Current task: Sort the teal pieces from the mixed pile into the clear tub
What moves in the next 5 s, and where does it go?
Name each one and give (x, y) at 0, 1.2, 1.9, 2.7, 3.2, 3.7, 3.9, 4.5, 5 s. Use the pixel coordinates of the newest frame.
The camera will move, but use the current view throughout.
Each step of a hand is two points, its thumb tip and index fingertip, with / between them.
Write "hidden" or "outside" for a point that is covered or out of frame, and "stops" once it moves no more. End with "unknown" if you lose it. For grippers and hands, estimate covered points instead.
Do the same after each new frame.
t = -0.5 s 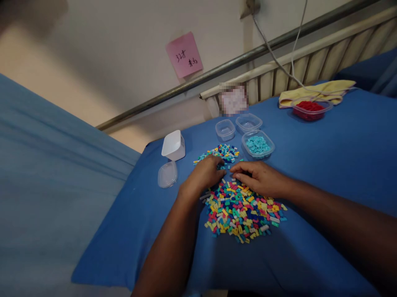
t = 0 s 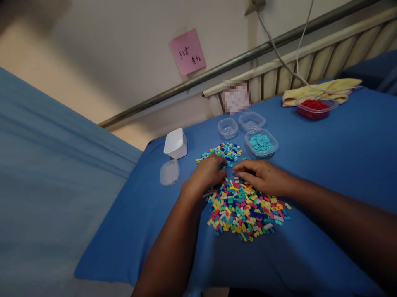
small teal piece: hidden hidden (221, 168) (224, 154) (253, 129) hidden hidden hidden hidden
left hand: (222, 171)/(227, 165) (216, 171)/(222, 169) (217, 171)/(223, 171) (224, 157)/(224, 155) (250, 131)/(256, 128) (214, 173)/(218, 170) (221, 167)/(227, 164) (228, 166)/(234, 163) (223, 166)/(227, 166)

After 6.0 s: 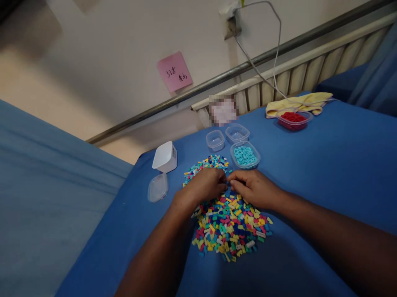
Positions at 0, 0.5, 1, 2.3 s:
small teal piece: hidden (225, 170) (235, 149) hidden
left hand: (222, 187)/(222, 187) (223, 175)/(224, 176) (230, 153)/(235, 151) (218, 170)/(212, 158)

